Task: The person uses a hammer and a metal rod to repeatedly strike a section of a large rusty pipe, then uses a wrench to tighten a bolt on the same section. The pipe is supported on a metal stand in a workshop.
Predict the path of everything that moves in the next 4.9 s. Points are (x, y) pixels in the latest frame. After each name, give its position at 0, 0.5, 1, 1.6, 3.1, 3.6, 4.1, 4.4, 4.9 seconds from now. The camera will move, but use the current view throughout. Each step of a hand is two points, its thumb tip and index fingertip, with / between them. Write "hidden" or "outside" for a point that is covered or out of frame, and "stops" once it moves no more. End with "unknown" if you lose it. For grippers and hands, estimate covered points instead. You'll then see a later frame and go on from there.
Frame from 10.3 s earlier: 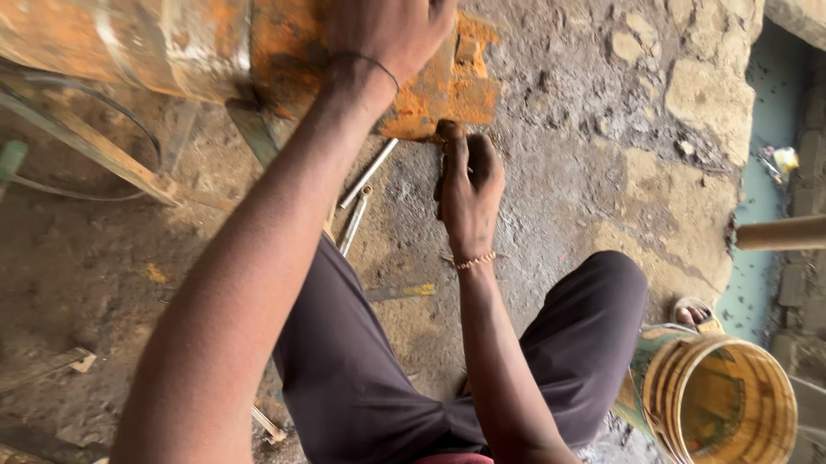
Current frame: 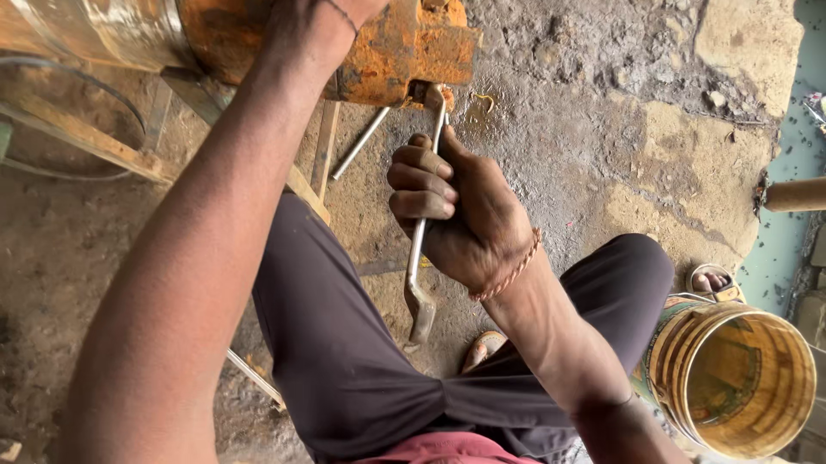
silver offset ring wrench: (421, 219) (450, 154) (430, 155) (435, 148) (420, 192) (455, 222) (438, 158) (463, 212) (446, 168)
right hand: (450, 144)/(443, 161) (466, 132)/(449, 162) (447, 147)/(433, 167) (455, 137)/(436, 164) (421, 159)/(446, 111) (477, 184)/(458, 205) (442, 126)/(426, 154) (473, 132)/(448, 115) (450, 142)/(433, 158)

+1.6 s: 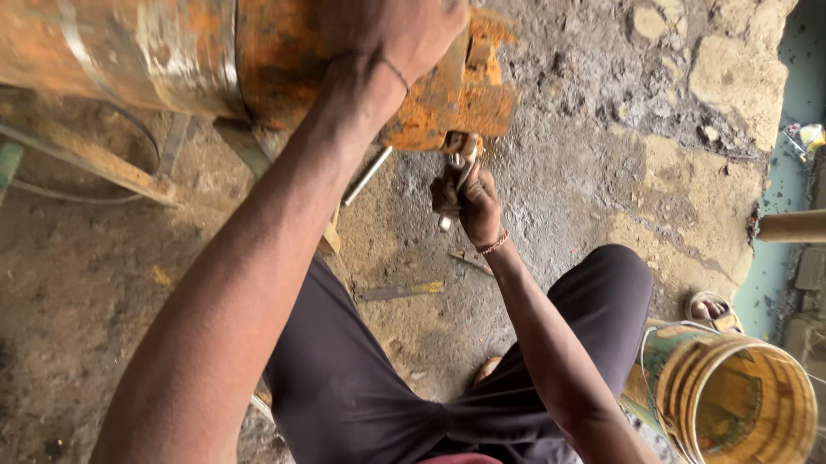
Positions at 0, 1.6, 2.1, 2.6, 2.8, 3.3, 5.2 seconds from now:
silver offset ring wrench: (456, 184) (443, 228) (475, 256) (456, 192) (490, 252) (462, 201) (455, 187)
right hand: (477, 175)/(456, 199) (445, 196)/(470, 152) (496, 220)/(478, 240) (462, 163)/(445, 188) (500, 176)/(480, 161) (467, 176)/(450, 191) (446, 189)/(447, 169)

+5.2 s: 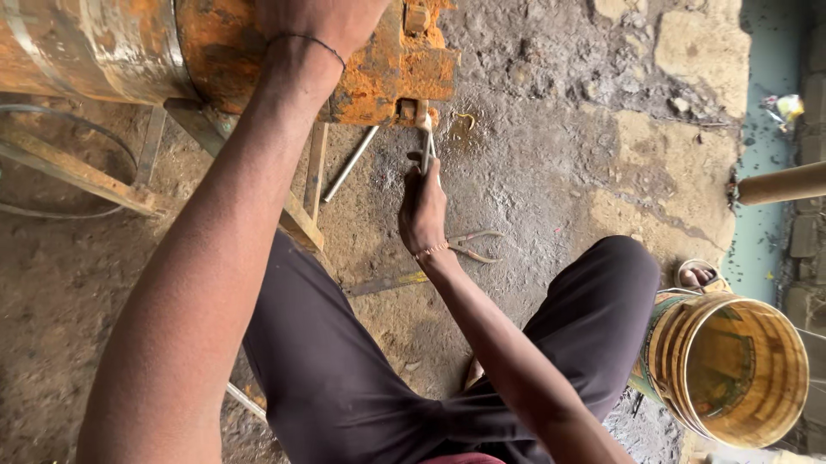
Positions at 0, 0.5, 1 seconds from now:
silver offset ring wrench: (425, 168) (429, 192) (498, 197)
right hand: (417, 171)/(415, 151) (403, 210)/(402, 195) (475, 204)/(471, 194)

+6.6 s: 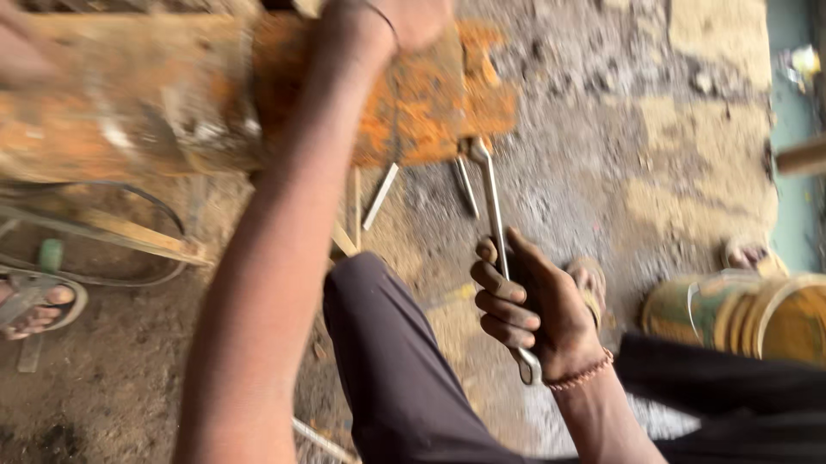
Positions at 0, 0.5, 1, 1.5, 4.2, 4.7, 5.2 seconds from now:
silver offset ring wrench: (501, 258) (514, 257) (527, 212) (467, 233) (472, 230) (506, 263) (510, 248)
left hand: (434, 0)/(410, 20) outside outside outside/(388, 3) unknown
right hand: (516, 229)/(493, 252) (500, 205)/(496, 221) (526, 201)/(516, 217) (477, 202)/(471, 236) (493, 192)/(469, 233) (510, 214)/(504, 221) (508, 203)/(502, 205)

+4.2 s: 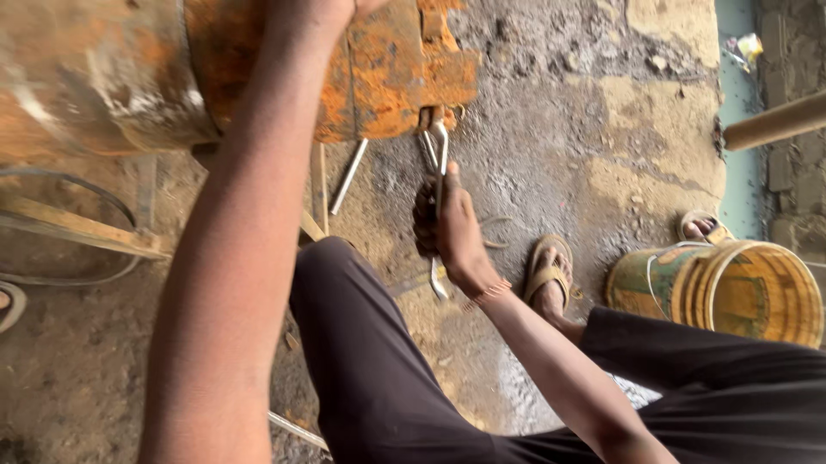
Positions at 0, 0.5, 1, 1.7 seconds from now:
silver offset ring wrench: (438, 206) (469, 233) (473, 220) (494, 232)
right hand: (457, 167)/(434, 209) (472, 185)/(465, 191) (470, 175)/(464, 176) (519, 194)/(488, 220)

